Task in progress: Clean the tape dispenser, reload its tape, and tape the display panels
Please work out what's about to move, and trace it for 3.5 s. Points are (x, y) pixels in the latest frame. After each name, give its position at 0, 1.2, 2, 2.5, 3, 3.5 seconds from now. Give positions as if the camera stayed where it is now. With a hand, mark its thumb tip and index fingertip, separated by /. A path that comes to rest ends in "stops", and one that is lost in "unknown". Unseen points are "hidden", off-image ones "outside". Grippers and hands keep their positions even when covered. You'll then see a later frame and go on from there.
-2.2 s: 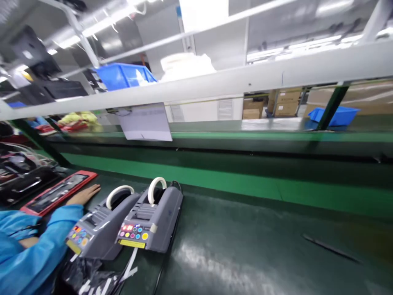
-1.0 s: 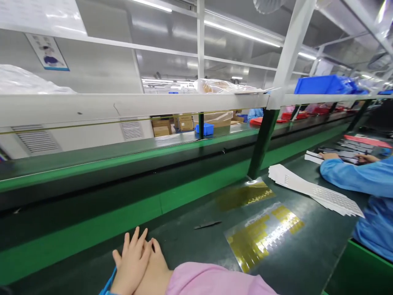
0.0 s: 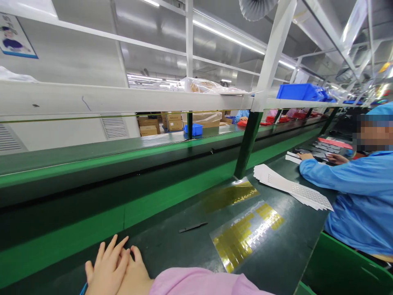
right hand: (96, 275)/(99, 248) (89, 267)/(102, 245) (92, 267)/(98, 246) (93, 266)/(98, 245) (95, 273)/(96, 249) (93, 284)/(98, 255)

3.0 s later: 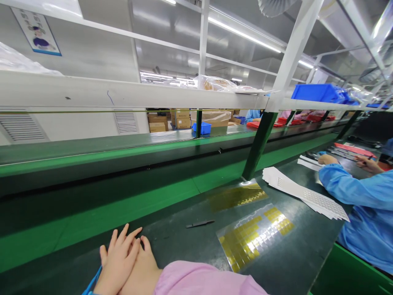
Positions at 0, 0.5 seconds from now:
right hand: (109, 256)/(110, 234) (106, 265)/(111, 240)

